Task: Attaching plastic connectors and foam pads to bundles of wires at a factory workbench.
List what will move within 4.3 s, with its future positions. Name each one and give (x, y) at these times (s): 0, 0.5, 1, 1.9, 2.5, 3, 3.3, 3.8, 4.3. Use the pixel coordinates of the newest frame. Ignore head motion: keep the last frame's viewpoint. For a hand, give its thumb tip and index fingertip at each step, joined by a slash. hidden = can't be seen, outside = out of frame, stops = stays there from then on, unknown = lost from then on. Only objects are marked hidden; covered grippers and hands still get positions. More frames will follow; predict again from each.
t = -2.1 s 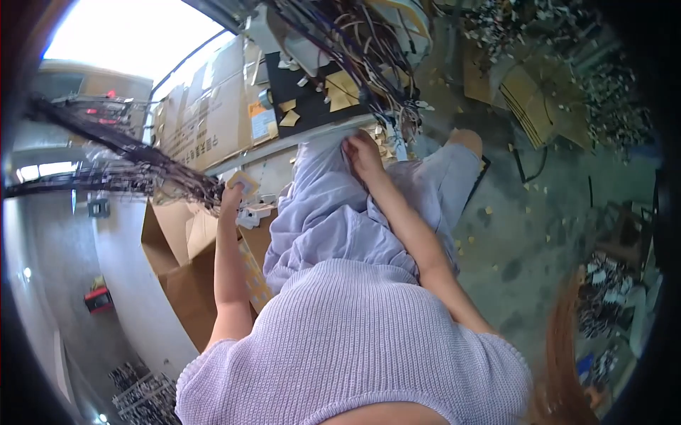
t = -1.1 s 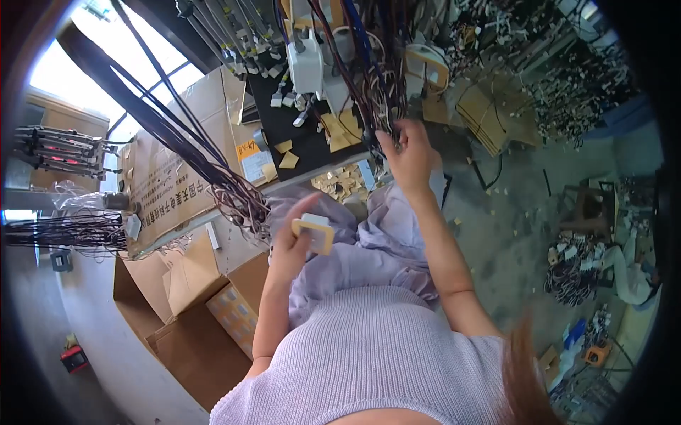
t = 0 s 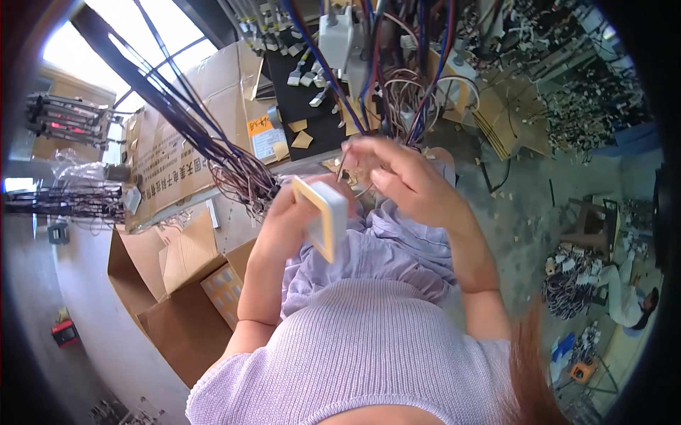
white plastic cover with yellow rim: (322, 217) (305, 278) (295, 252) (282, 211) (308, 191) (311, 183) (320, 183) (334, 184) (339, 181)
wire harness with black connector: (343, 168) (343, 218) (345, 260) (340, 154) (339, 204) (336, 194) (342, 191) (359, 182) (358, 182)
left hand: (330, 200)/(345, 215) (308, 272)/(310, 267) (340, 236)/(341, 228) (286, 203)/(278, 177) (305, 187)/(308, 174) (300, 177)/(310, 168) (291, 180)/(310, 171) (325, 187)/(311, 170) (343, 191)/(335, 179)
right hand: (378, 171)/(359, 153) (364, 198)/(393, 178) (315, 209)/(318, 217) (338, 154)/(327, 153) (331, 207)/(332, 197) (340, 201)/(334, 187) (346, 196)/(347, 189) (363, 176)/(364, 158) (365, 180)/(361, 168)

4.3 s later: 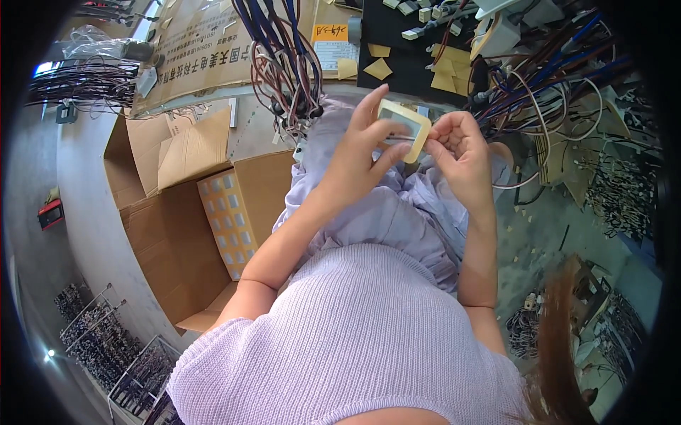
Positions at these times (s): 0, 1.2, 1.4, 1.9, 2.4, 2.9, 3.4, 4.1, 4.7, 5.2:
white plastic cover with yellow rim: (403, 131) hidden hidden (450, 183) (444, 181) (464, 170) (478, 161) (451, 138) (433, 124) hidden
wire harness with black connector: (424, 141) (414, 153) (413, 153) (402, 166) (403, 167) (407, 152) (412, 155) (422, 110) hidden hidden
black foam pad: hidden hidden hidden hidden hidden hidden hidden hidden (412, 49) (380, 97)
left hand: (403, 144)/(400, 126) (388, 150)/(400, 143) (390, 148)/(400, 142) (346, 111)/(437, 143) (339, 111)/(442, 143) (366, 145)/(420, 148) (393, 174)/(406, 149) (399, 94)/(404, 89) (408, 91)/(409, 77) (379, 121)/(379, 113)
right hand: (430, 143)/(432, 129) (425, 160)/(430, 159) (425, 160)/(428, 157) (414, 170)/(418, 168) (419, 171)/(428, 173) (447, 154)/(448, 148) (416, 158)/(420, 156) (416, 41)/(424, 46) (438, 41)/(434, 38) (381, 90)/(380, 88)

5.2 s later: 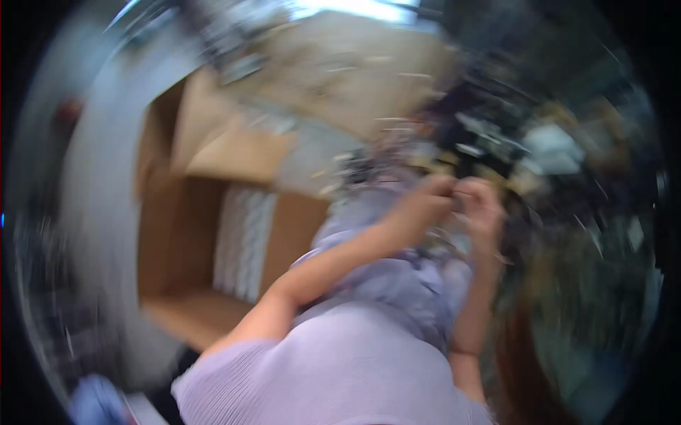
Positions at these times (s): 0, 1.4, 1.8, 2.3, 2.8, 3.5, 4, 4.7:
wire harness with black connector: hidden (493, 282) (498, 280) (497, 291) (499, 274) (500, 253) (497, 258) (460, 249)
black foam pad: (459, 200) (501, 288) (504, 286) (503, 294) (499, 267) (495, 258) (492, 259) (463, 254)
left hand: (448, 217)/(451, 211) (498, 278)/(490, 277) (498, 280)/(492, 278) (498, 292)/(493, 287) (482, 256)/(475, 248) (498, 241)/(495, 236) (484, 252)/(498, 246) (461, 249)/(460, 241)
right hand: (462, 194)/(461, 193) (507, 289)/(512, 290) (509, 288)/(514, 291) (512, 296)/(514, 297) (489, 272)/(506, 279) (489, 268)/(498, 267) (482, 270)/(498, 267) (456, 262)/(461, 267)

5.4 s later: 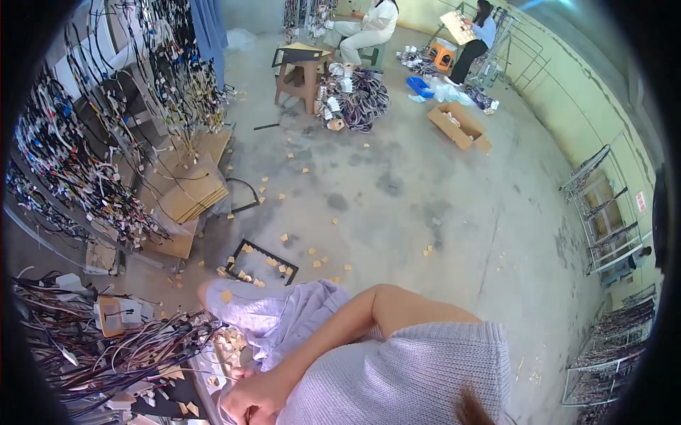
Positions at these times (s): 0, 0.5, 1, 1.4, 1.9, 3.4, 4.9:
white plastic cover with yellow rim: hidden hidden (284, 389) (274, 408) (287, 412) (214, 396) (252, 422)
wire harness with black connector: hidden hidden (257, 370) (264, 395) (285, 395) (184, 391) (226, 421)
left hand: (247, 313)/(251, 298) (260, 407)/(257, 396) (283, 382)/(276, 370) (288, 404)/(273, 388) (300, 405)/(297, 388) (201, 399)/(194, 394) (242, 417)/(210, 403)
right hand: outside (241, 396)/(234, 382) (254, 363)/(235, 372) (261, 390)/(250, 394) (277, 388)/(265, 390) (258, 400)/(240, 385) (291, 420)/outside

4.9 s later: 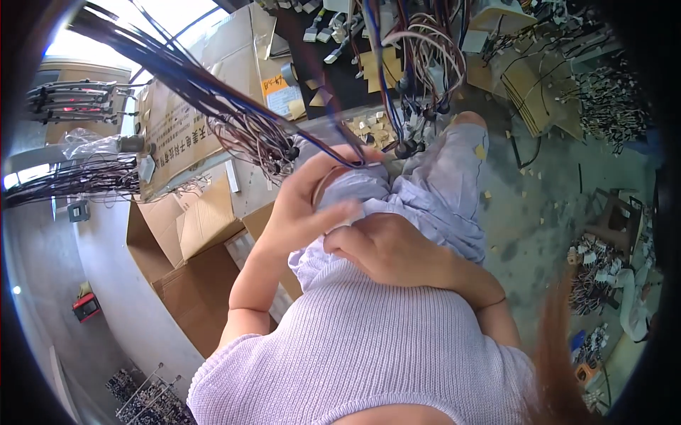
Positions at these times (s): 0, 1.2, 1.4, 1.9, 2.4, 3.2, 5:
white plastic cover with yellow rim: (347, 216) (213, 232) (229, 231) (293, 227) stops
wire harness with black connector: (335, 168) (145, 241) hidden hidden hidden hidden hidden
second wire harness with black connector: hidden (470, 129) (467, 155) (423, 166) (319, 230) (369, 198) hidden
molded sheet of white plastic covers: (247, 260) (247, 260) (247, 260) (247, 260) (247, 260) (258, 275) (95, 278)
left hand: (358, 207)/(363, 148) (73, 285)/(77, 293) (91, 187)/(69, 209) (361, 197)/(365, 198) (381, 211)/(380, 207) (242, 236)/(248, 233) (71, 296)/(49, 252)
right hand: (344, 255)/(336, 245) (480, 102)/(474, 98) (488, 117)/(482, 118) (498, 121)/(478, 115) (377, 215)/(381, 203) (378, 200)/(382, 210) (307, 184)/(308, 184)

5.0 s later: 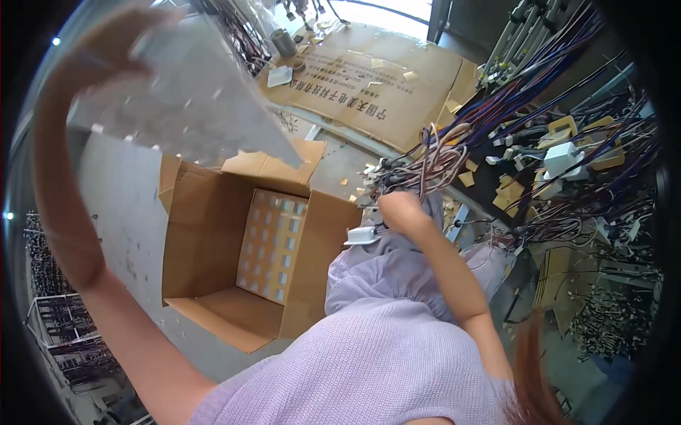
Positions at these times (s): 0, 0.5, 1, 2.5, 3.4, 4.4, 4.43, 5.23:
second wire harness with black connector: hidden hidden (354, 232) (384, 125) (386, 118) (365, 224) (364, 224) (362, 229)
molded sheet of white plastic covers: (186, 96) (375, 90) stops
second white plastic cover with yellow rim: hidden (360, 159) (373, 158) hidden (341, 209) (372, 230) (370, 230) (369, 236)
left hand: (129, 79)/(168, 19) (408, 6)/outside (278, 82)/(283, 67) (325, 156)/(307, 152) (348, 213)/(347, 191) (291, 75)/(294, 67) (288, 77)/(292, 68) (287, 67)/(283, 68)
right hand: (389, 214)/(388, 214) (387, 222)/(385, 223) (390, 224)/(389, 221) (386, 133)/(382, 122) (389, 128)/(385, 120) (361, 248)/(370, 206) (360, 249)/(369, 207) (361, 254)/(369, 217)

